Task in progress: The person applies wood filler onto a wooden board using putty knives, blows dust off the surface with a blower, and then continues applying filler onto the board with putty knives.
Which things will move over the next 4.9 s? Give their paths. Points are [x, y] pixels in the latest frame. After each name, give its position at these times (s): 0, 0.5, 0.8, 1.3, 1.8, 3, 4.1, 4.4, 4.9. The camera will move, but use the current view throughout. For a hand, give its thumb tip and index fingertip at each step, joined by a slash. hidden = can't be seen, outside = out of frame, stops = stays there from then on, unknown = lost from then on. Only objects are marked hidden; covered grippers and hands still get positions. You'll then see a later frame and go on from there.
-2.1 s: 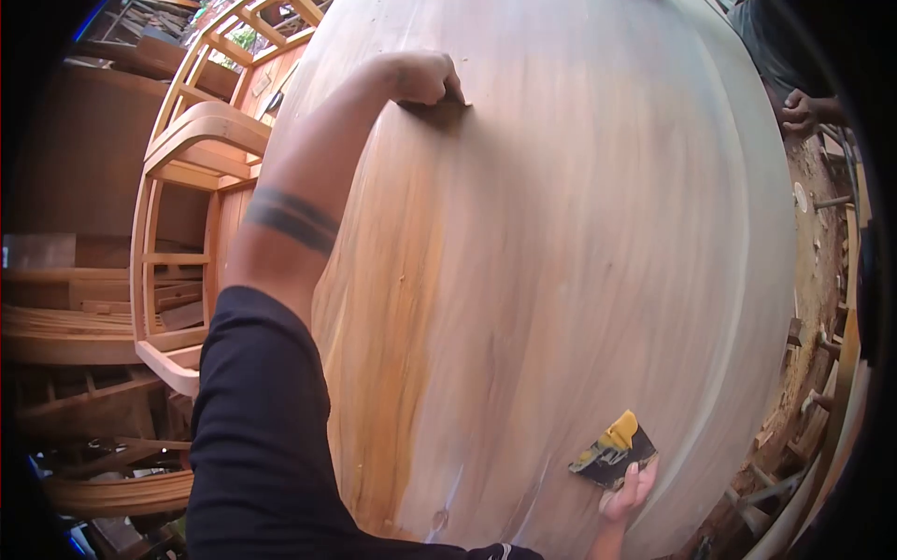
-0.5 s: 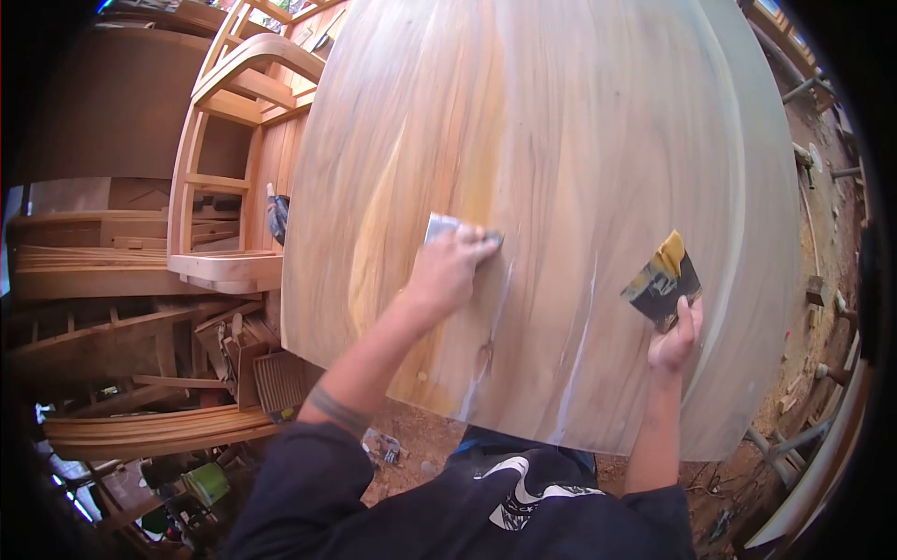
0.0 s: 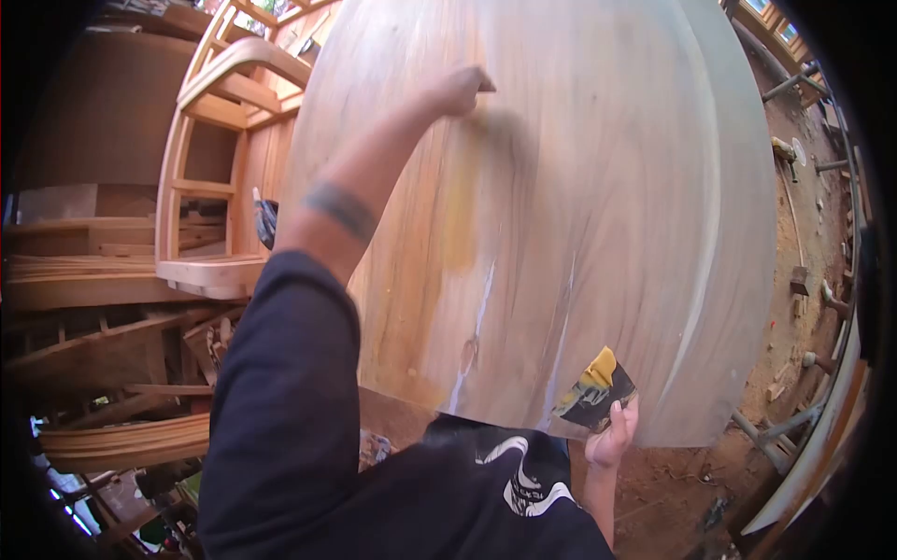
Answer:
dark putty knife: [481, 84] [441, 314] [431, 405] [458, 298] [407, 417] [431, 423] [398, 557] [352, 546] [303, 344]
putty knife loaded with yellow filler: [597, 392] [582, 400] [587, 455] [554, 455] [550, 449] [542, 454] [458, 547] [407, 555] [336, 428]
left hand: [460, 98]/[490, 94] [433, 339]/[454, 328] [422, 410]/[437, 401] [422, 316]/[451, 307] [419, 432]/[432, 415] [425, 444]/[440, 424] outside [332, 557]/outside [286, 376]/[293, 373]
right hand: [617, 403]/[620, 375] [602, 413]/[601, 382] [605, 470]/[608, 442] [570, 468]/[576, 440] [565, 462]/[571, 433] [558, 482]/[569, 454] outside outside [330, 454]/[346, 439]

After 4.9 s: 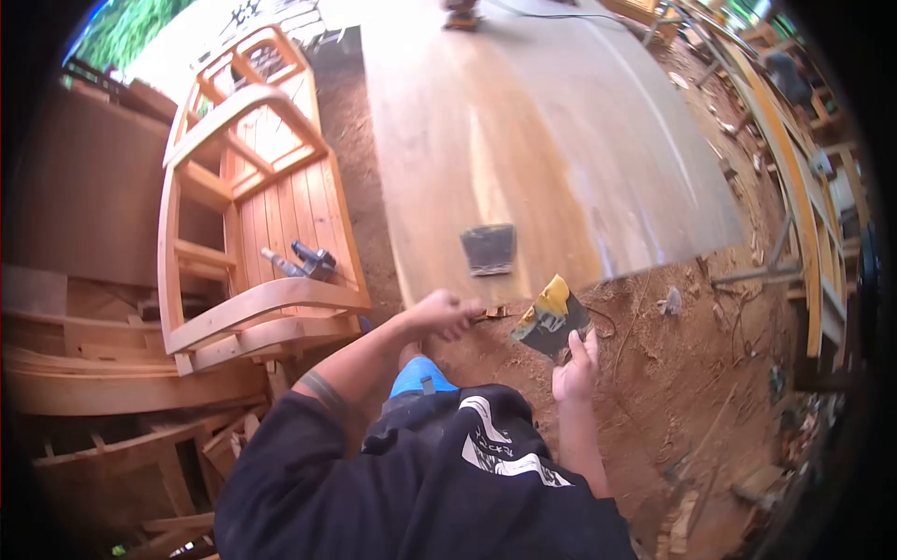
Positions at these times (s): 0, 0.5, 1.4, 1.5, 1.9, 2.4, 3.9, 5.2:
putty knife loaded with yellow filler: [552, 319] [483, 249] stops
blue electric blower: [311, 262] [306, 260] [372, 248] [376, 264] [379, 380] [528, 388] [767, 276] [754, 280]
left hand: [473, 300]/[465, 313] [306, 244]/[296, 253] [373, 239]/[373, 234] [381, 255]/[382, 249] [373, 364]/[373, 355] [521, 403]/[511, 382] [779, 275]/[767, 276] [764, 259]/[756, 261]
right hand: [573, 333]/[576, 309] [503, 276]/[523, 267] [509, 450]/[517, 450] [509, 461]/[515, 462] [536, 501]/[535, 500] [596, 376]/[595, 374] [747, 309]/[744, 310] [767, 210]/[760, 203]

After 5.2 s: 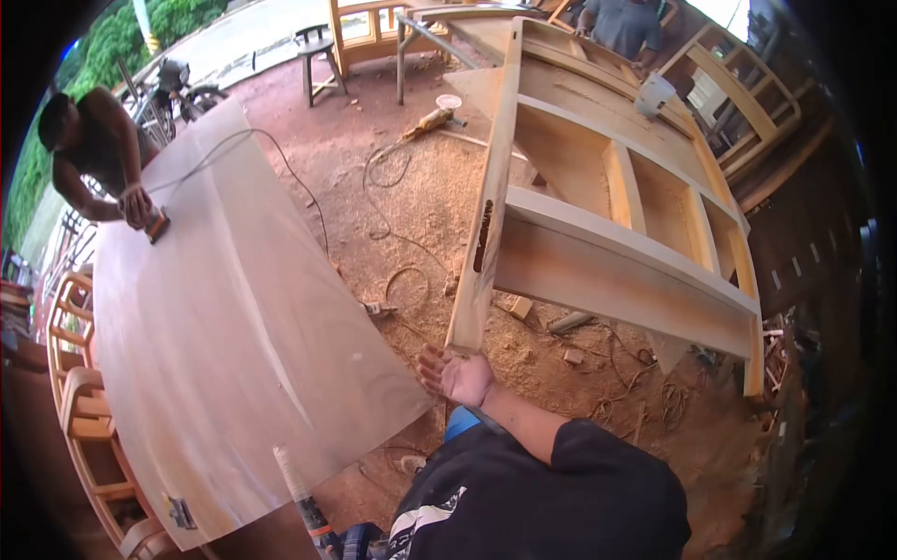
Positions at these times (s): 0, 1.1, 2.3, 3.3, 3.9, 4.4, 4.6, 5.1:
blue electric blower: [353, 542] [361, 556] [423, 524] [425, 478] [426, 468] [434, 474] [434, 471] [425, 462]
left hand: [373, 511]/[363, 511] [376, 535]/[371, 538] [421, 524]/[420, 527] [424, 482]/[422, 482] [424, 476]/[422, 476] [432, 484]/[432, 489] [431, 483]/[432, 488] [422, 475]/[421, 475]
right hand: [461, 340]/[429, 349] [483, 332]/[452, 344] [442, 360]/[444, 365] [409, 338]/[409, 329] [397, 342]/[397, 329] [389, 337]/[389, 328] [389, 341]/[388, 332] [398, 347]/[394, 340]

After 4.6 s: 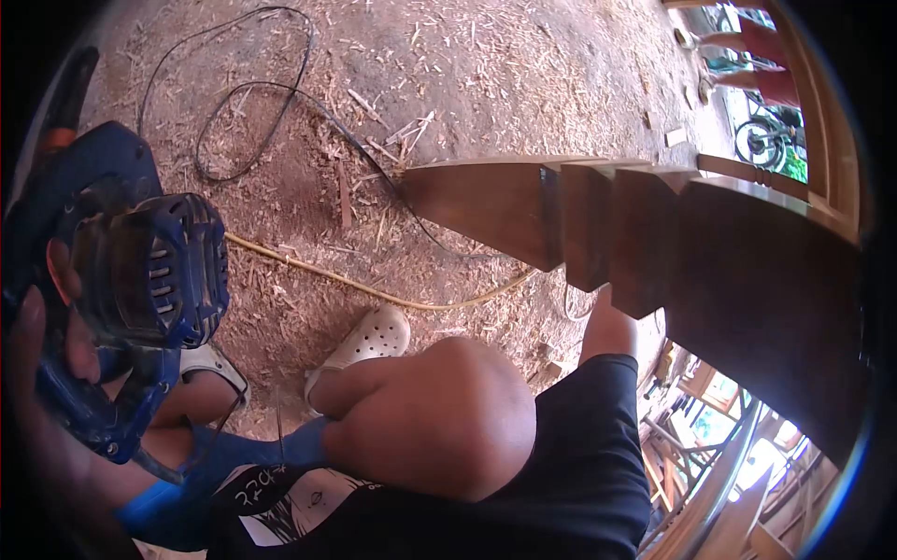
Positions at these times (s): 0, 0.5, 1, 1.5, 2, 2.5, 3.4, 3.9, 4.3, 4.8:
blue electric blower: [119, 280] [151, 262] [178, 273] [164, 329] hidden [110, 131] hidden hidden hidden hidden
left hand: [32, 290]/[55, 246] [31, 260]/[77, 220] [58, 235]/[99, 228] [59, 303]/[89, 280] unknown
right hand: [543, 231]/[553, 234] [525, 241]/[534, 239] [516, 240]/[524, 234] [506, 245]/[513, 236] [539, 249]/[547, 233] [600, 357]/[600, 344] unknown

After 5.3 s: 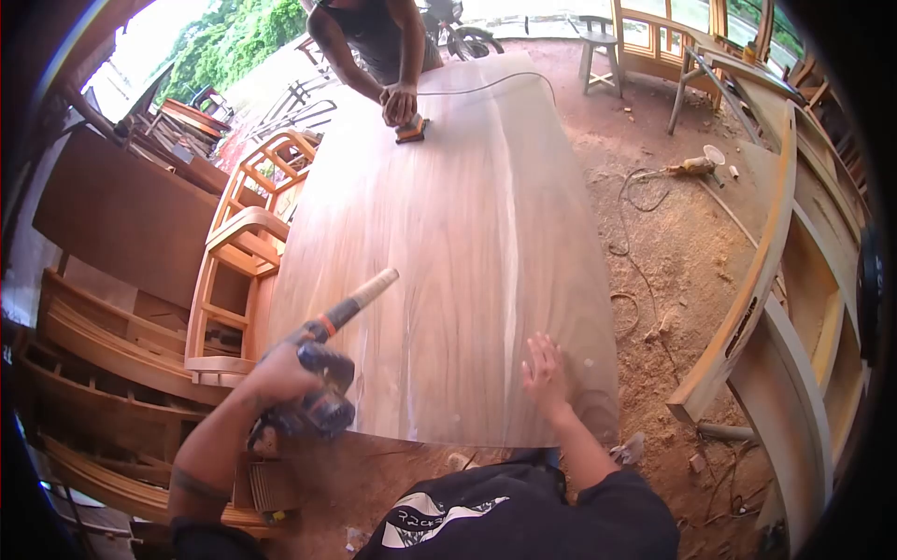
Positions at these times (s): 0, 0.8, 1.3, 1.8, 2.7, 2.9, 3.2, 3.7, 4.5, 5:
blue electric blower: [308, 384] [441, 226] [374, 439] [244, 424] [251, 499] [284, 504] [268, 443] [362, 441] [321, 433] [312, 424]
left hand: [320, 384]/[326, 348] [464, 189]/[458, 189] [383, 435]/[398, 399] [249, 423]/[248, 415] [261, 519]/[261, 513] [284, 518]/[287, 513] [277, 456]/[284, 447] [359, 467]/[354, 460] [311, 433]/[311, 428] [306, 420]/[307, 417]
right hand: [526, 365]/[532, 340] [599, 438]/[611, 420] [534, 378]/[545, 350] unknown

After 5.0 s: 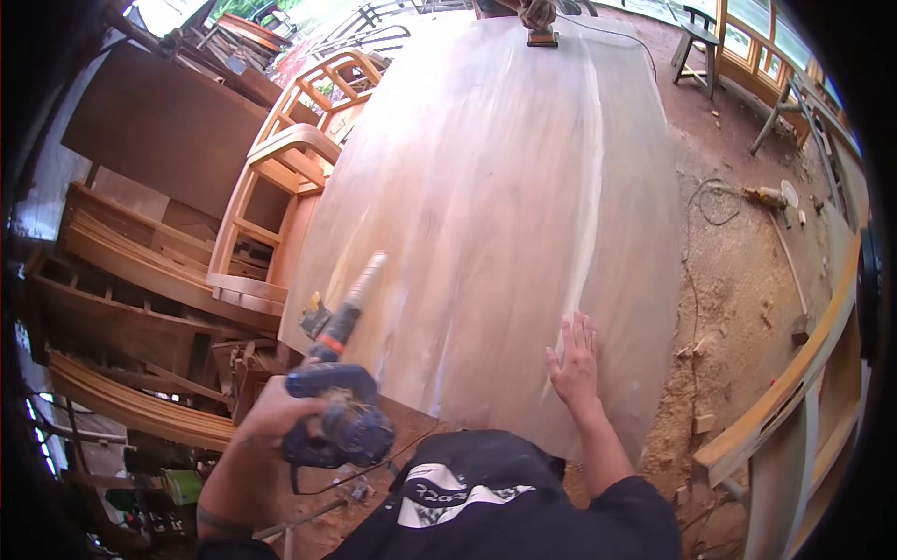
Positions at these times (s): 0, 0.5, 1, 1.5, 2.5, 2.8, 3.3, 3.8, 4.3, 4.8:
blue electric blower: [332, 413] [307, 436] [290, 454] [286, 508] [281, 500] [278, 493] [274, 484] [270, 475] [269, 373] [313, 280]
left hand: [326, 408]/[328, 402] [310, 462]/[313, 453] [286, 478]/[294, 468] [284, 511]/[291, 500] [284, 503]/[286, 497] [300, 496]/[303, 490] [309, 498]/[312, 494] [266, 466]/[266, 462] [267, 370]/[269, 359] [310, 276]/[309, 271]
right hand: [552, 352]/[567, 318] [505, 388]/[525, 364] [461, 452]/[488, 441] [431, 536]/[444, 533] outside outside outside outside [426, 525]/[426, 523] [309, 347]/[325, 339]

